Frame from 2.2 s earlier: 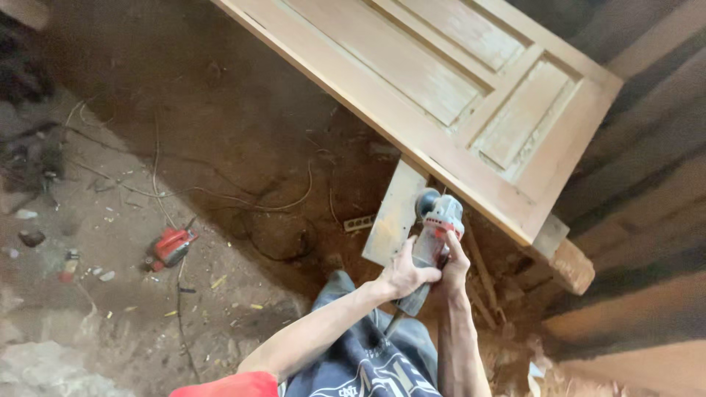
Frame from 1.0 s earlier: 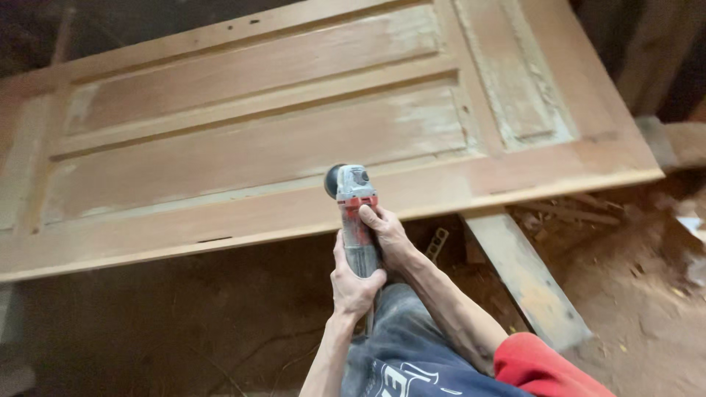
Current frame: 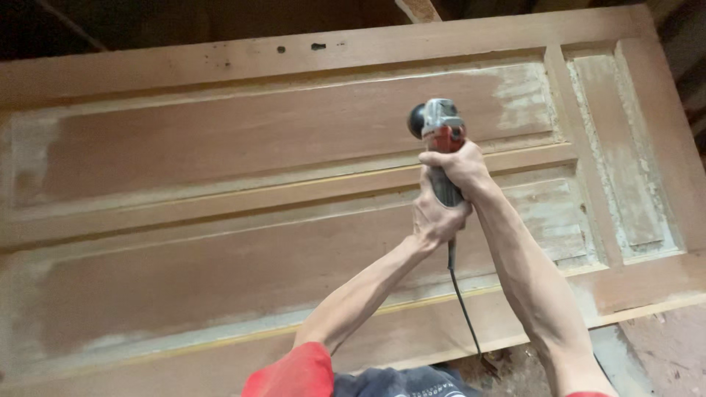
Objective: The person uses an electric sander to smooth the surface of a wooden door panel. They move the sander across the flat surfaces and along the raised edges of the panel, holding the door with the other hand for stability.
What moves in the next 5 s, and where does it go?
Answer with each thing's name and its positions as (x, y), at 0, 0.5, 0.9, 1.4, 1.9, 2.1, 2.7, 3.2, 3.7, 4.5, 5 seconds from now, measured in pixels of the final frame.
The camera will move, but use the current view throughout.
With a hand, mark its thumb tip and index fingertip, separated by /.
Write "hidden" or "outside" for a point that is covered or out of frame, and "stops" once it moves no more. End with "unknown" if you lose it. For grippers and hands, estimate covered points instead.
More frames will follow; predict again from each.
red and grey corded electric sander: (443, 149) (358, 77) (436, 67) (543, 60) (561, 62) (521, 59) (484, 57) (585, 62) (687, 62) (657, 49) outside
left hand: (465, 201)/(432, 168) (377, 164)/(354, 140) (408, 150)/(381, 120) (468, 136)/(444, 105) (471, 137)/(449, 106) (473, 136)/(450, 105) (486, 131)/(461, 96) (532, 117)/(505, 80) (541, 110)/(518, 69) (538, 104)/(516, 67) (544, 103)/(521, 66)
right hand: (424, 156)/(435, 149) (340, 77)/(357, 59) (418, 69)/(429, 64) (529, 59)/(540, 55) (543, 62)/(552, 58) (506, 60)/(514, 53) (472, 60)/(478, 50) (570, 59)/(577, 50) (668, 58)/(678, 56) (638, 44)/(637, 42) (701, 47)/outside

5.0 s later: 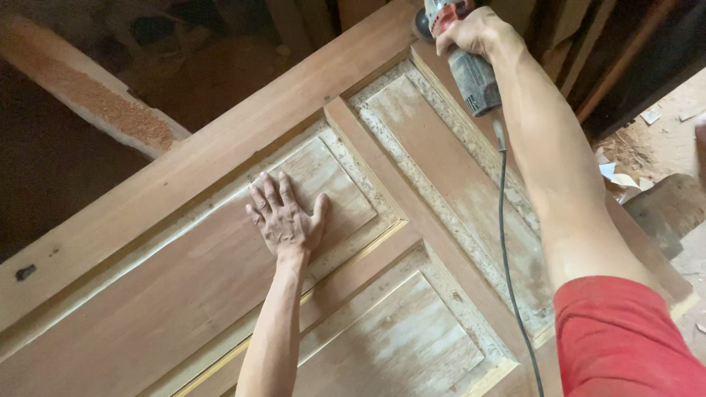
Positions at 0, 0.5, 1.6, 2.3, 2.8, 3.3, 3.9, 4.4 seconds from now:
red and grey corded electric sander: (462, 46) (360, 73) (386, 57) (211, 184) (234, 160) (292, 132) (106, 280) (67, 314)
left hand: (323, 197)/(278, 173) (319, 197)/(274, 173) (314, 197)/(277, 178) (294, 221)/(271, 206) (262, 240)/(228, 228) (261, 240)/(225, 228) (175, 339)/(135, 323) (167, 345)/(129, 333)
right hand: (438, 48)/(445, 33) (340, 83)/(349, 72) (362, 64)/(364, 53) (198, 200)/(204, 185) (219, 175)/(229, 158) (276, 145)/(284, 130) (85, 302)/(101, 272) (45, 333)/(65, 307)

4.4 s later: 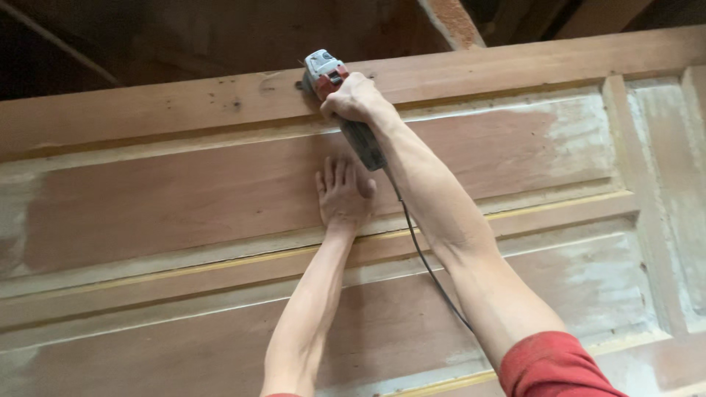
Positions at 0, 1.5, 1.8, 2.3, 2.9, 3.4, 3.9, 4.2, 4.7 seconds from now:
red and grey corded electric sander: (343, 108) (328, 127) (348, 128) (449, 111) (343, 108) (364, 88) (487, 62) (500, 63) (353, 94)
left hand: (371, 183)/(348, 156) (366, 184)/(342, 157) (367, 181)/(342, 156) (361, 179)/(341, 157) (363, 176)/(342, 154) (365, 171)/(348, 151) (368, 169)/(352, 149) (369, 170)/(352, 148) (391, 176)/(364, 145)
right hand: (329, 112)/(337, 103) (310, 139)/(318, 119) (331, 137)/(338, 120) (428, 113)/(443, 105) (329, 114)/(344, 102) (350, 94)/(358, 82) (468, 61)/(474, 55) (478, 59)/(483, 56) (330, 93)/(333, 81)

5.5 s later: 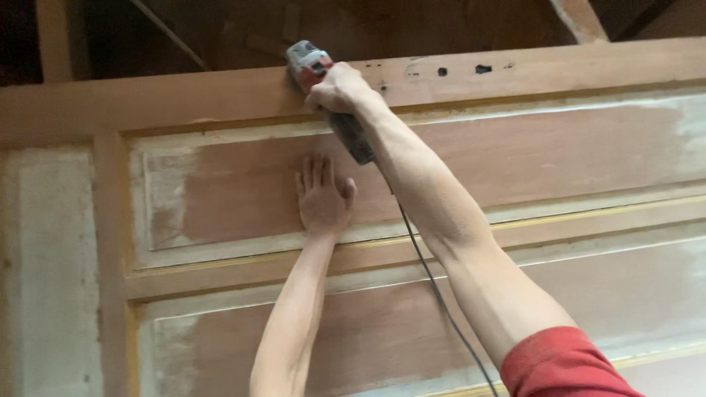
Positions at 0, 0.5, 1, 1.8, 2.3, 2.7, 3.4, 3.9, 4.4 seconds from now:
red and grey corded electric sander: (330, 100) (453, 82) (448, 94) (378, 125) (499, 121) (432, 121) (421, 114) (307, 120) (225, 120)
left hand: (348, 181)/(325, 157) (347, 179)/(326, 155) (349, 180)/(327, 157) (349, 177)/(327, 155) (346, 178)/(328, 156) (347, 177)/(329, 157) (334, 170)/(314, 146) (308, 195)/(298, 184) (253, 192)/(218, 167)
right hand: (311, 107)/(326, 97) (434, 81)/(442, 77) (429, 92)/(432, 84) (360, 134)/(370, 119) (477, 122)/(489, 114) (411, 125)/(424, 111) (398, 114)/(403, 103) (286, 118)/(286, 100) (206, 127)/(222, 115)

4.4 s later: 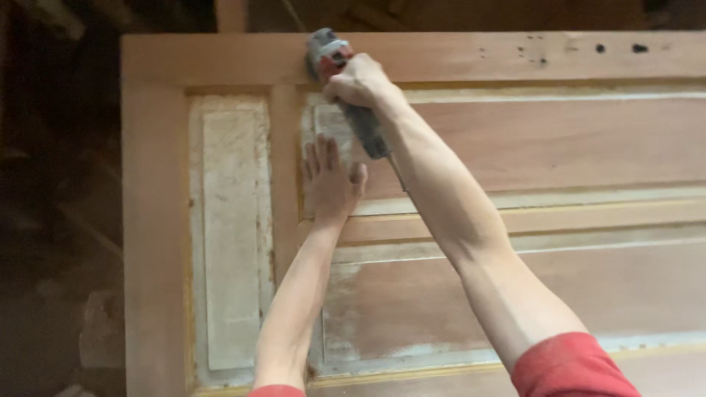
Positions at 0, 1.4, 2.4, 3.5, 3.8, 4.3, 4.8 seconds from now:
red and grey corded electric sander: (347, 93) (309, 87) (446, 78) (405, 67) (520, 72) (461, 92) (290, 91)
left hand: (361, 167)/(330, 139) (358, 167)/(328, 141) (363, 168)/(335, 141) (361, 166)/(332, 137) (360, 168)/(333, 140) (352, 164)/(324, 137) (343, 165)/(315, 142)
right hand: (332, 99)/(343, 87) (291, 92)/(302, 78) (425, 69)/(426, 55) (384, 69)/(392, 58) (498, 63)/(502, 48) (439, 93)/(448, 85) (270, 100)/(286, 89)

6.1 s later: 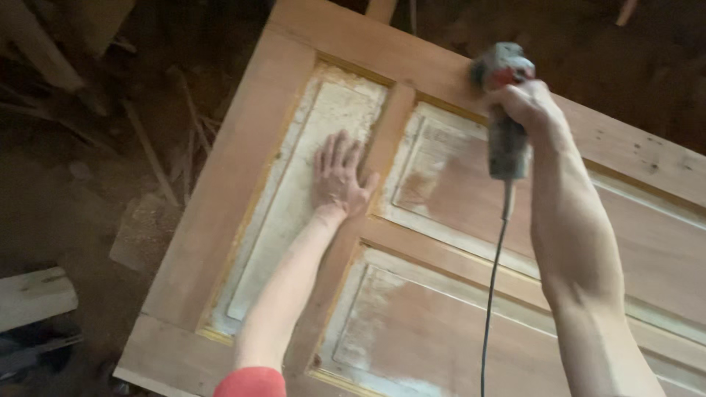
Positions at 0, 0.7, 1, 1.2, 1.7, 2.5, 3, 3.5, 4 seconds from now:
red and grey corded electric sander: (506, 108) (367, 37) (448, 74) (522, 121) (536, 274) outside outside outside (299, 387)
left hand: (375, 179)/(359, 142) (374, 169)/(358, 139) (380, 177)/(365, 146) (381, 181)/(367, 150) (384, 215)/(362, 186) outside outside outside outside/(292, 380)
right hand: (483, 98)/(487, 90) (343, 36)/(359, 31) (426, 66)/(436, 61) (503, 107)/(510, 98) (589, 263)/(538, 240) outside/(391, 380) outside/(307, 396) outside/(300, 378) (315, 387)/(304, 358)

